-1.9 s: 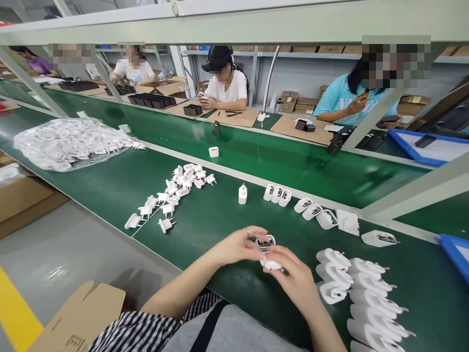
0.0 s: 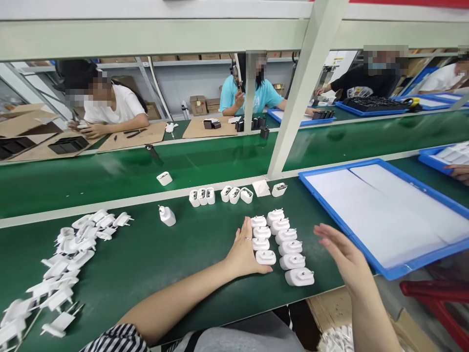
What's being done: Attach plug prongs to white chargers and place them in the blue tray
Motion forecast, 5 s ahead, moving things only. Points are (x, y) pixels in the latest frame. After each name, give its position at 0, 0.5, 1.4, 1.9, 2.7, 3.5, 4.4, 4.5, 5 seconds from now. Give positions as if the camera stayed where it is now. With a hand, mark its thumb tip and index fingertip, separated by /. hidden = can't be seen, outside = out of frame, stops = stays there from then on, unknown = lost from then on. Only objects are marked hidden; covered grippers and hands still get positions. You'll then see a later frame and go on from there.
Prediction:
white charger body: (265, 257) (271, 253) (320, 213) (323, 186) hidden hidden hidden hidden hidden
white plug prong cap: (267, 255) (274, 251) (327, 210) hidden hidden hidden hidden hidden hidden
batch of white chargers: (274, 235) (276, 235) (329, 196) (325, 175) (331, 179) stops
white charger body: (164, 179) (164, 179) (164, 179) (164, 179) (164, 179) (164, 179) (252, 159) (246, 177) (211, 215)
left hand: (272, 269)/(247, 216) (277, 265)/(255, 213) (330, 224)/(302, 175) (334, 188)/(309, 165) (333, 191)/(309, 168) (334, 195)/(310, 170) (259, 161)/(256, 152) (254, 178)/(253, 166) (240, 234)/(235, 207)
right hand: (322, 244)/(316, 229) (284, 205)/(276, 204) (337, 174)/(331, 175) unknown

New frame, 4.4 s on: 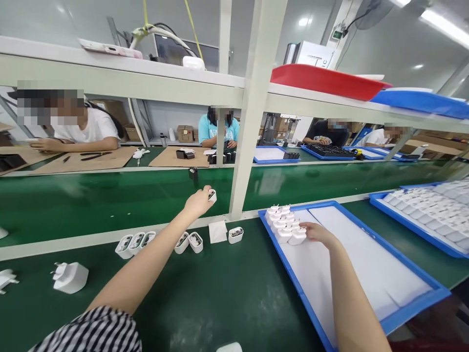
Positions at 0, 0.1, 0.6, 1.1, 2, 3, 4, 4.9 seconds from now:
pair of white chargers: (230, 348) (230, 348) (230, 348) (272, 304) (292, 245) hidden hidden hidden
white charger with prongs: hidden hidden hidden hidden hidden (271, 302) (271, 301) (304, 265)
white charger body: (212, 197) (201, 217) (141, 270) (143, 276) stops
left hand: (209, 203)/(209, 192) (196, 225)/(201, 209) (161, 308)/(166, 264) (280, 330)/(275, 288) (295, 259)/(273, 231) (260, 227)/(255, 219) (276, 306)/(279, 295) (218, 259)/(220, 252)
right hand: (299, 227)/(298, 222) (301, 239)/(295, 227) (296, 242)/(293, 220) (312, 310)/(298, 282) (303, 263)/(287, 246) (288, 285)/(283, 279) (275, 301)/(271, 289) (302, 268)/(302, 256)

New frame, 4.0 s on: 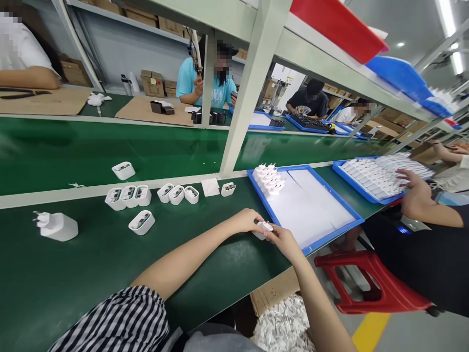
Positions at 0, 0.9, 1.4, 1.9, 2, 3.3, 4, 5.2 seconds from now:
white charger with prongs: (262, 229) (288, 204) (278, 197) (272, 196) (272, 196) hidden hidden hidden
white charger body: (124, 170) (124, 170) (168, 163) (103, 282) (109, 285) (151, 242) stops
white charger body: hidden outside outside outside outside outside outside (132, 211)
left hand: (264, 233)/(265, 228) (218, 205)/(217, 201) (169, 170)/(169, 163) (112, 285)/(119, 268) (118, 289)/(123, 274) unknown
right hand: (262, 231)/(259, 225) (284, 209)/(283, 202) (277, 203)/(281, 199) (277, 201)/(276, 196) (263, 201)/(261, 194) (121, 235)/(124, 220) (73, 176)/(71, 170) (149, 211)/(146, 195)

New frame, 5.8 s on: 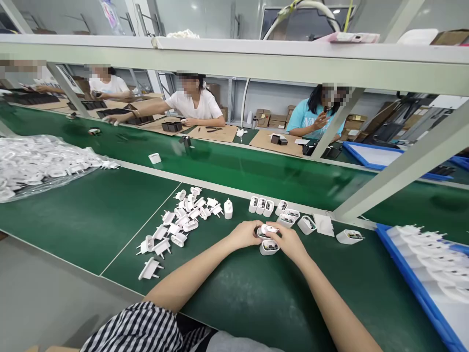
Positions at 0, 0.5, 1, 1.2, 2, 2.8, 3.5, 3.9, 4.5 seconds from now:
white charger body: (270, 247) (270, 247) (270, 247) (270, 247) (270, 253) (269, 252) (274, 256) (273, 257) (316, 265)
white charger body: (155, 158) (155, 158) (155, 158) (155, 158) (155, 158) (155, 158) (155, 158) (155, 158) (229, 167)
white plug prong cap: hidden hidden hidden hidden (211, 225) (273, 249) (274, 253) (273, 254) (320, 262)
left hand: (261, 239)/(264, 227) (268, 234)/(263, 227) (263, 240)/(262, 234) (226, 227)/(228, 225) (208, 230)/(212, 226) (271, 259)/(269, 246) (270, 265)/(264, 262) (267, 270)/(261, 259) (231, 173)/(229, 167)
right hand: (269, 229)/(264, 223) (268, 232)/(263, 225) (269, 233)/(267, 234) (269, 236)/(265, 232) (279, 255)/(273, 252) (277, 251)/(269, 247) (279, 258)/(274, 261) (279, 263)/(274, 262) (336, 270)/(344, 248)

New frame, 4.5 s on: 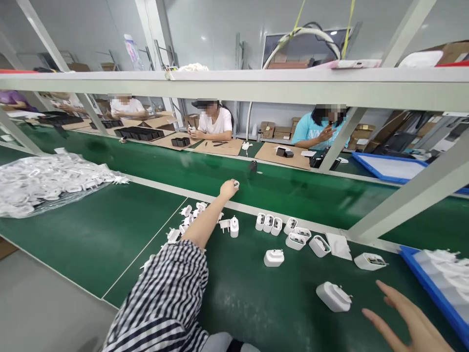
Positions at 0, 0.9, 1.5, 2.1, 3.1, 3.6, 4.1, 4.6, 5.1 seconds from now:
white charger body: (274, 258) (274, 258) (274, 258) (274, 258) (274, 258) (274, 259) (303, 263) (373, 292) (373, 292)
white charger body: (333, 297) (333, 297) (333, 297) (333, 297) (333, 297) (321, 284) (303, 278) (380, 309) (380, 309)
white charger body: (235, 185) (238, 275) (234, 276) (243, 276) (268, 300) (277, 285) (303, 293) (388, 332) (388, 331)
white plug prong cap: (276, 254) (276, 254) (276, 254) (276, 254) (276, 254) (275, 256) (304, 260) (379, 289) (379, 289)
white plug prong cap: (338, 294) (338, 294) (338, 294) (338, 294) (338, 294) (325, 281) (304, 275) (388, 307) (388, 307)
white plug prong cap: (224, 224) (224, 219) (237, 271) (244, 272) (269, 296) (278, 281) (304, 289) (395, 331) (396, 330)
left hand: (236, 189)/(235, 182) (224, 224)/(225, 225) (236, 282)/(236, 263) (239, 287)/(233, 277) (262, 311)/(259, 299) (283, 306)/(266, 241) (311, 317)/(301, 251) outside/(356, 287) (201, 262)/(198, 249)
right hand: (358, 307)/(365, 279) (275, 289)/(267, 269) (241, 273)/(232, 269) (242, 278)/(239, 275) (276, 311)/(267, 308) (317, 292)/(314, 273) (319, 293)/(306, 267) (433, 327)/(428, 311) (395, 334)/(399, 324)

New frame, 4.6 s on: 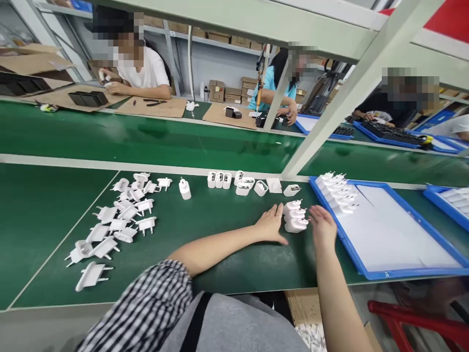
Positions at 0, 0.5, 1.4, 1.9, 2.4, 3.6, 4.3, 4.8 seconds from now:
white charger body: (296, 225) (296, 225) (309, 242) (310, 243) (300, 238) (296, 225) stops
white charger body: (212, 179) (212, 179) (212, 179) (212, 179) (212, 179) (219, 178) (209, 215) (211, 216)
white plug prong cap: (299, 223) (300, 222) (315, 241) (324, 242) (307, 237) (301, 222) stops
white plug prong cap: (147, 224) (147, 224) (147, 224) (172, 210) (178, 214) (254, 211) (214, 210) (213, 212)
left hand: (287, 248)/(282, 207) (149, 229)/(146, 219) (173, 222)/(161, 214) (179, 210)/(166, 207) (181, 218)/(174, 209) (214, 184)/(215, 177) (214, 220)/(214, 209) (214, 219)/(213, 209)
right hand: (316, 214)/(316, 206) (299, 224)/(302, 219) (309, 238)/(308, 234) (325, 236)/(316, 232) (300, 236)/(298, 231) (253, 202)/(255, 200) (214, 213)/(212, 211) (215, 214)/(209, 211)

